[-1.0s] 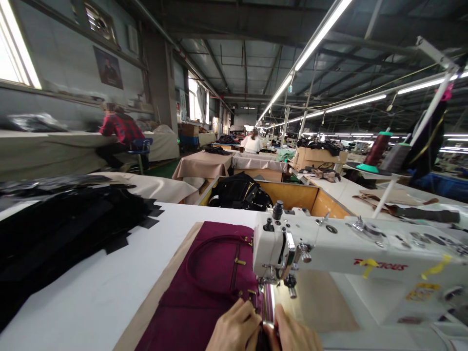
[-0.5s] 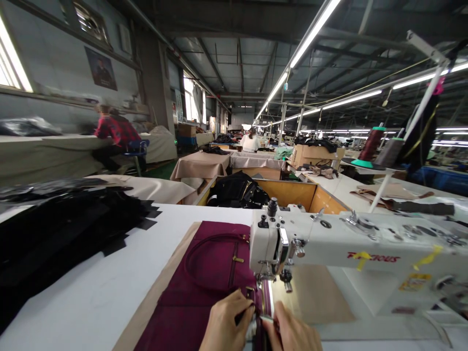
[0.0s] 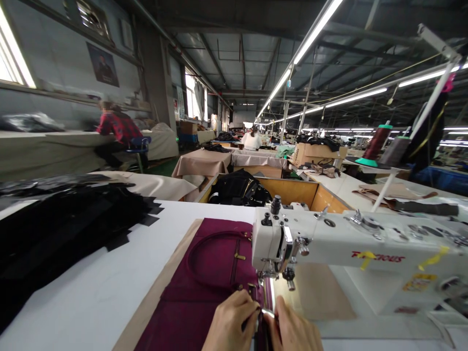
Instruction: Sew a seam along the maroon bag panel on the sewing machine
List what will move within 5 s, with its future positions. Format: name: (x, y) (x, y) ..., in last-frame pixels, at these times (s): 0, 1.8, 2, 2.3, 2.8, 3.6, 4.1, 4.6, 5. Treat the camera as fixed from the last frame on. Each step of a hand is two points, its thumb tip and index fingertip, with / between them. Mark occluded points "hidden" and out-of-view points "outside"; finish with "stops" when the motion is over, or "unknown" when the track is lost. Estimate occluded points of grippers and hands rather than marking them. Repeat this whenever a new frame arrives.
small metal thread snips: (268, 313) (275, 307) (282, 305) (280, 299) (272, 307) (273, 296) (275, 296) (271, 304) (269, 309)
right hand: (272, 312)/(273, 309) (275, 314)/(278, 317) (278, 309)/(274, 301) (272, 298)/(269, 300) (273, 310)/(277, 307) (270, 299)/(275, 302) (276, 299)/(280, 299) (274, 305)/(279, 310) (272, 311)/(278, 315)

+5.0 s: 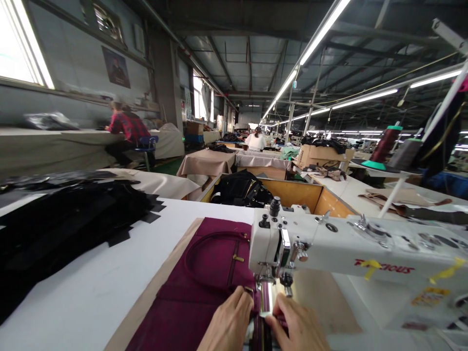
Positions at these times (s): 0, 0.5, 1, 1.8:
left hand: (241, 308)/(252, 318) (251, 306)/(254, 323) (248, 305)/(253, 323) (251, 313)/(256, 329)
right hand: (269, 317)/(275, 322) (269, 316)/(273, 319) (267, 315)/(272, 317) (265, 313)/(268, 311)

